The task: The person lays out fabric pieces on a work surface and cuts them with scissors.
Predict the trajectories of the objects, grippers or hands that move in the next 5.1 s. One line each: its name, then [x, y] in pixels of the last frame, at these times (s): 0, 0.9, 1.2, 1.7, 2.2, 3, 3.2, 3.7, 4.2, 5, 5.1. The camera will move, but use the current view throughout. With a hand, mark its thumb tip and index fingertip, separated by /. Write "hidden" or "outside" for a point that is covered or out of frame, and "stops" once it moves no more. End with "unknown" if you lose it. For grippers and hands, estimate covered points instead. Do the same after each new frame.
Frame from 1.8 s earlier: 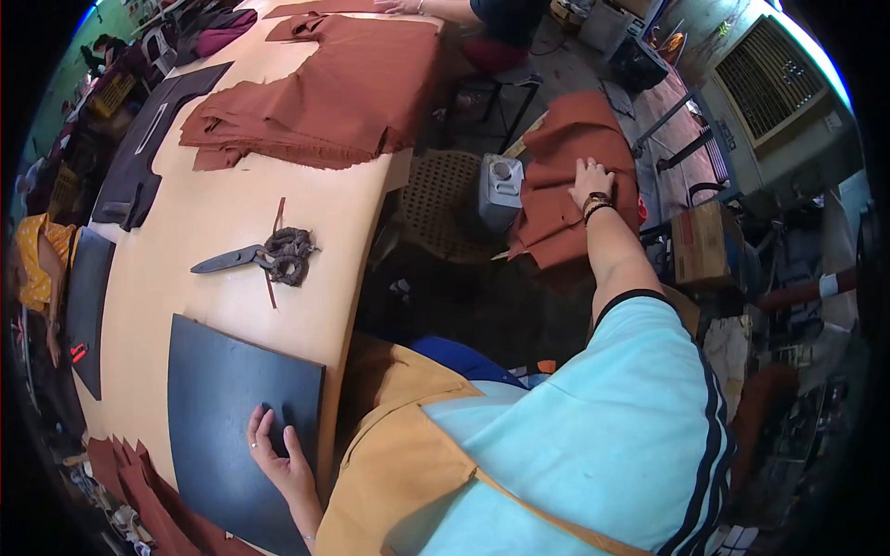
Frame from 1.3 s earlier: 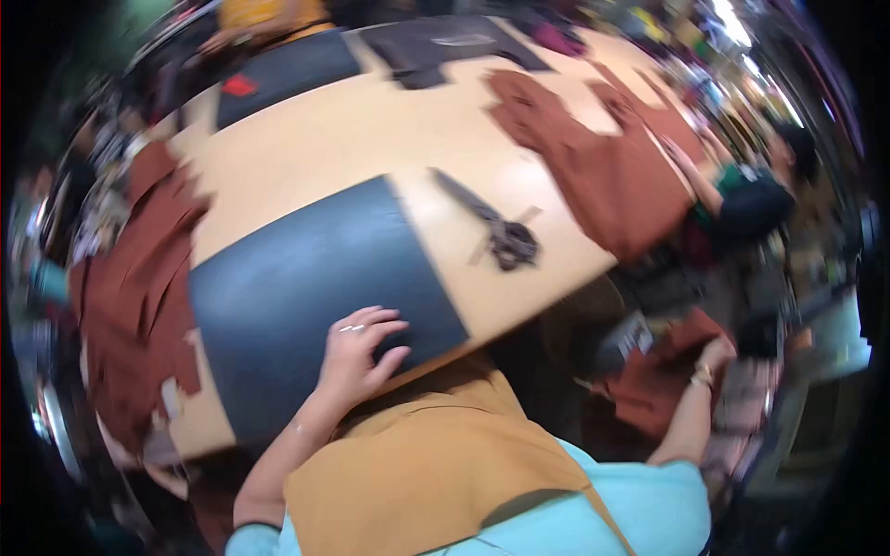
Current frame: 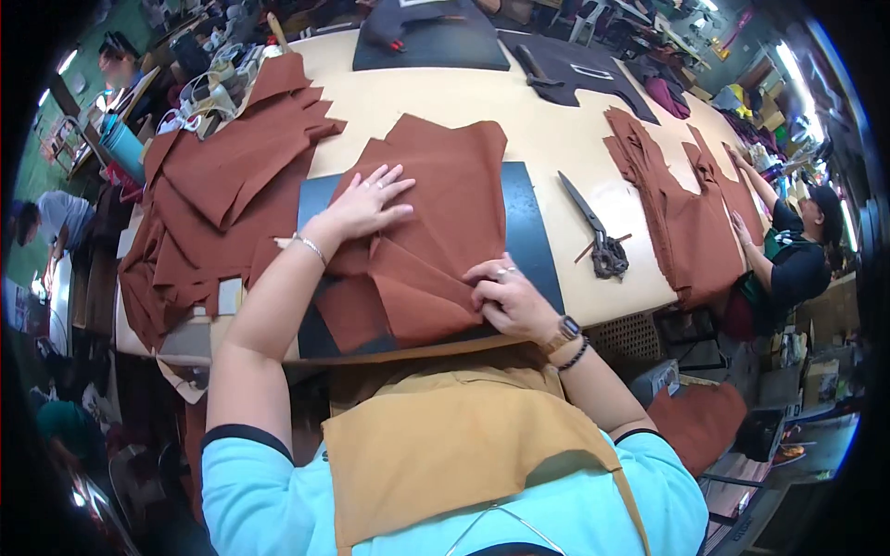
rust-brown fabric piece: [424, 229] [409, 250] [397, 255] [369, 230] [358, 230] [357, 231] [348, 233] [353, 233] [353, 236] [355, 236] [361, 231]
large tailor's scissors: [598, 234] [598, 234] [601, 234] [605, 238] [564, 334] [562, 335] [562, 335] [561, 335] [563, 336] [564, 323] [581, 300]
left hand: [405, 213]/[409, 183] [372, 267]/[342, 209] [360, 256]/[343, 197] [525, 265]/[532, 227] [443, 268]/[467, 249] [435, 291]/[461, 273] [434, 292]/[460, 272] [438, 301]/[465, 281] [442, 307]/[468, 288] [447, 320]/[471, 294] [449, 314]/[463, 271]
right hand: [491, 299]/[484, 302] [601, 213]/[616, 189] [615, 256]/[618, 249] [609, 252]/[603, 265] [587, 354]/[574, 370] [565, 355]/[566, 362] [569, 361]/[572, 367] [568, 361]/[569, 368] [567, 358]/[567, 365] [568, 337]/[565, 347] [596, 321]/[583, 333]

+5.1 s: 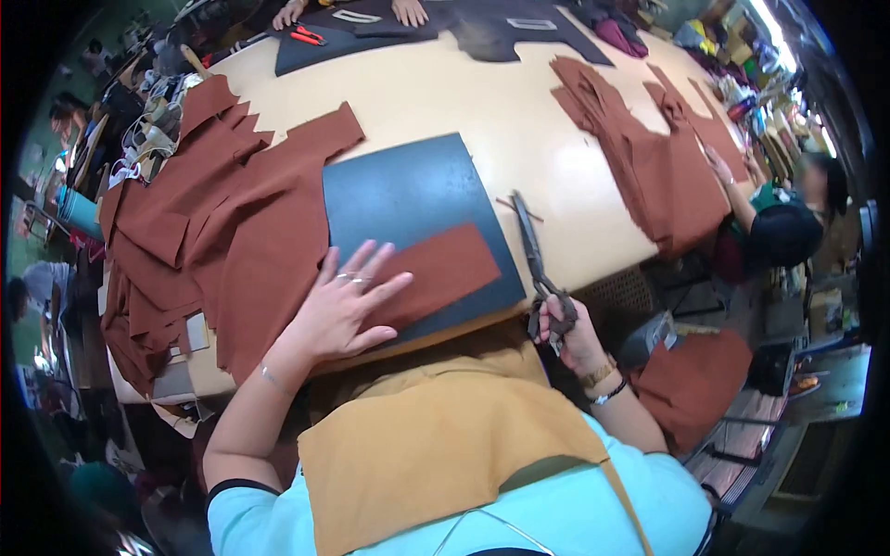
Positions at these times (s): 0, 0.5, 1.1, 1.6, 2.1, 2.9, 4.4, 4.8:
rust-brown fabric piece: [281, 250] [349, 228] [339, 195] [351, 199] [360, 205] [365, 197] hidden [371, 194]
large tailor's scissors: [538, 275] [562, 249] [509, 312] [492, 323] [485, 329] [484, 326] [483, 321] [481, 319]
left hand: [387, 317]/[394, 269] [410, 257]/[392, 200] [370, 332]/[368, 273] [396, 337]/[402, 309] [414, 330]/[415, 288] [405, 307]/[362, 239] unknown
right hand: [557, 296]/[546, 311] [574, 274]/[558, 294] [524, 342]/[528, 350] [516, 353]/[520, 362] [511, 350]/[514, 365] [507, 352]/[512, 361] [498, 344]/[506, 356] [498, 345]/[504, 354]

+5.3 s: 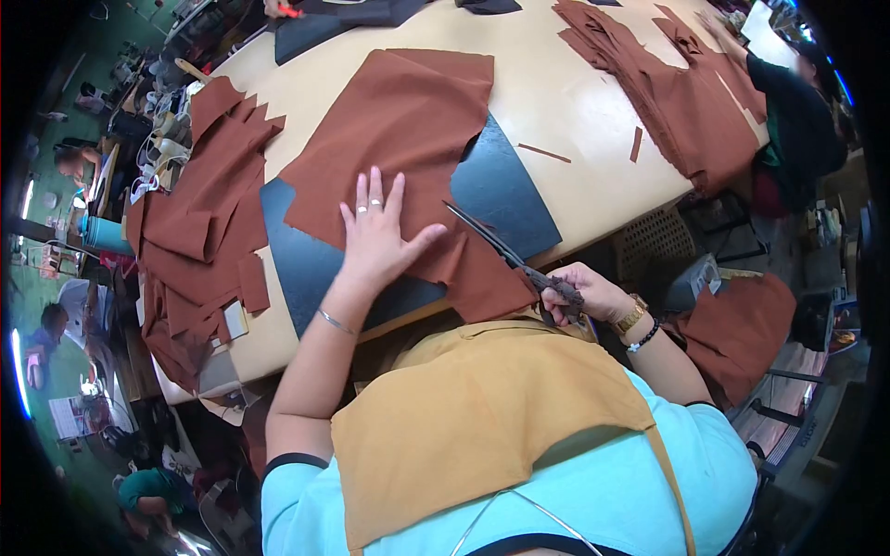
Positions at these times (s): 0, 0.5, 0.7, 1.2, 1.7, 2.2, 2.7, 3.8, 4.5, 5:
rust-brown fabric piece: [389, 160] [378, 162] [374, 168] [370, 178] [368, 181] hidden hidden hidden hidden hidden
large tailor's scissors: [524, 268] [518, 264] [515, 263] [516, 264] [518, 262] [518, 256] [520, 256] [517, 251] stops
left hand: [440, 233]/[396, 176] [422, 231]/[397, 164] [430, 238]/[395, 172] [440, 244]/[395, 185] [422, 238]/[396, 174] unknown
right hand: [543, 295]/[552, 306] [538, 291]/[549, 304] [536, 289]/[546, 302] [534, 289]/[543, 298] [535, 284]/[542, 296] [534, 280]/[542, 295] [535, 276]/[542, 292] [531, 276]/[532, 291] [528, 274]/[528, 286] [525, 270]/[526, 286]

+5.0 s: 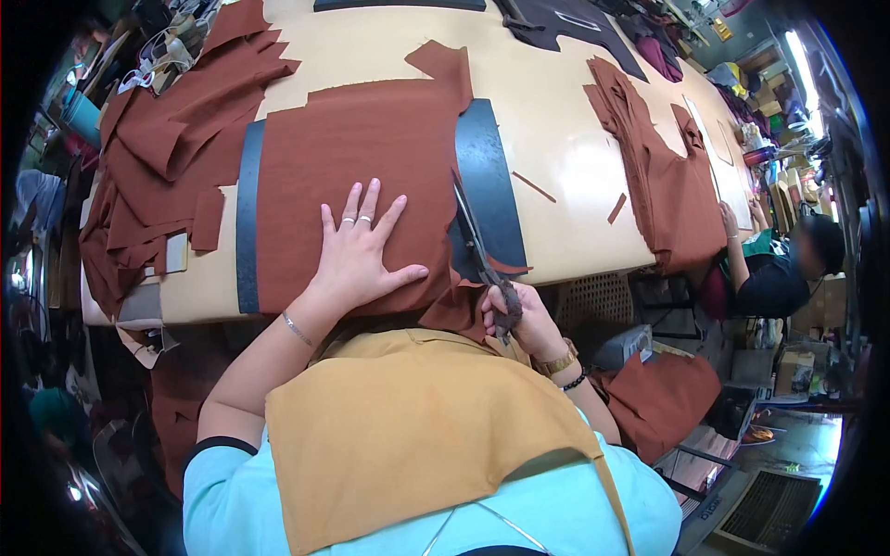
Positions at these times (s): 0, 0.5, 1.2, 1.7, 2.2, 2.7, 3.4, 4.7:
rust-brown fabric piece: hidden [363, 187] hidden hidden [367, 199] [369, 201] [369, 208] hidden

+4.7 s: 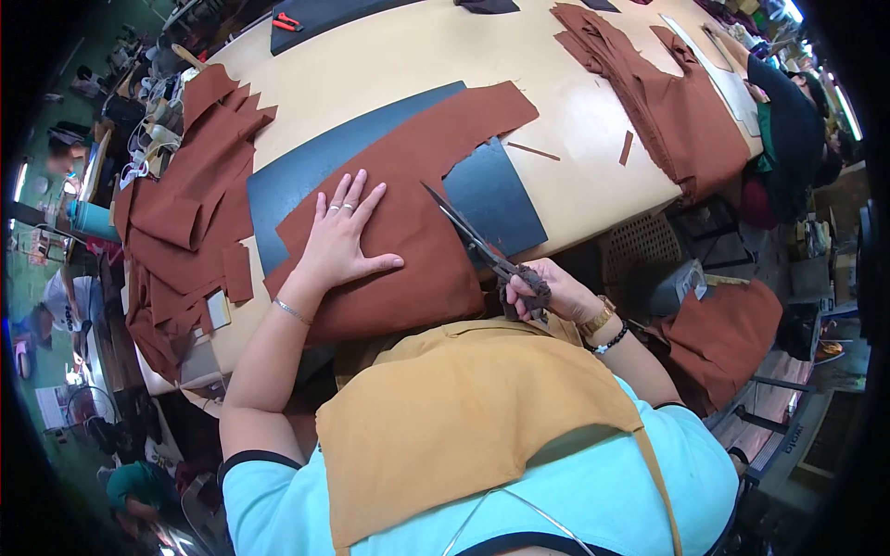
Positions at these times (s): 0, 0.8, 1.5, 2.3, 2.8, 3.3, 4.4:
rust-brown fabric piece: hidden [391, 248] [400, 257] [409, 265] [397, 263] [413, 269] hidden
right hand: [510, 279]/[514, 299] [511, 280]/[514, 299] [506, 271]/[509, 291] [501, 275]/[504, 293] [493, 274]/[504, 294] [492, 273]/[501, 291] [497, 267]/[505, 291]

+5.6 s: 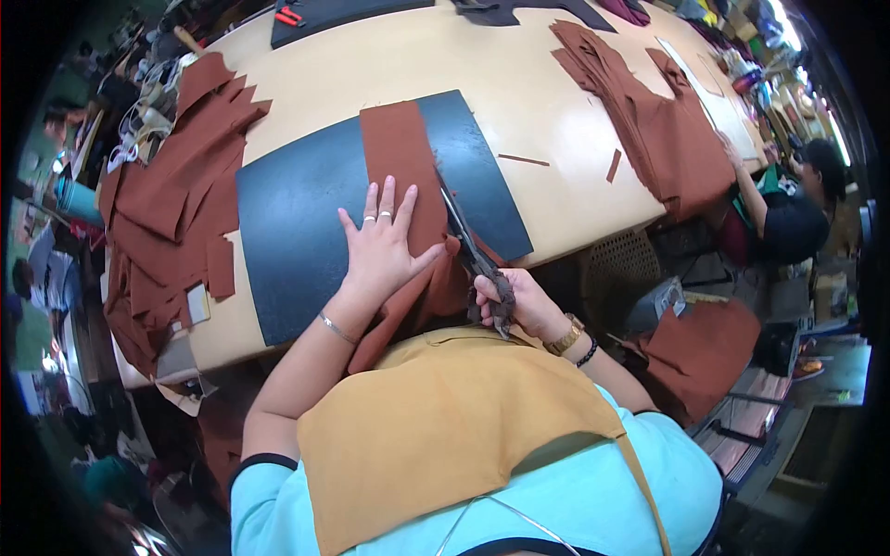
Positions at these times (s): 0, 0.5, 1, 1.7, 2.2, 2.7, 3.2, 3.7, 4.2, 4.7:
rust-brown fabric piece: [414, 271] [417, 279] [420, 287] [376, 278] [375, 278] [374, 278] [373, 277] [373, 281] [376, 282] hidden
large tailor's scissors: [476, 259] [476, 256] [475, 254] [520, 253] [532, 255] [535, 259] [530, 256] [528, 253] [524, 250] [523, 244]
right hand: [479, 277]/[483, 300] [479, 277]/[485, 299] [475, 270]/[476, 290] [547, 268]/[536, 299] [543, 267]/[550, 289] [548, 282]/[557, 294] [536, 276]/[546, 291] [533, 272]/[542, 285] [529, 264]/[538, 280] [526, 259]/[535, 274]

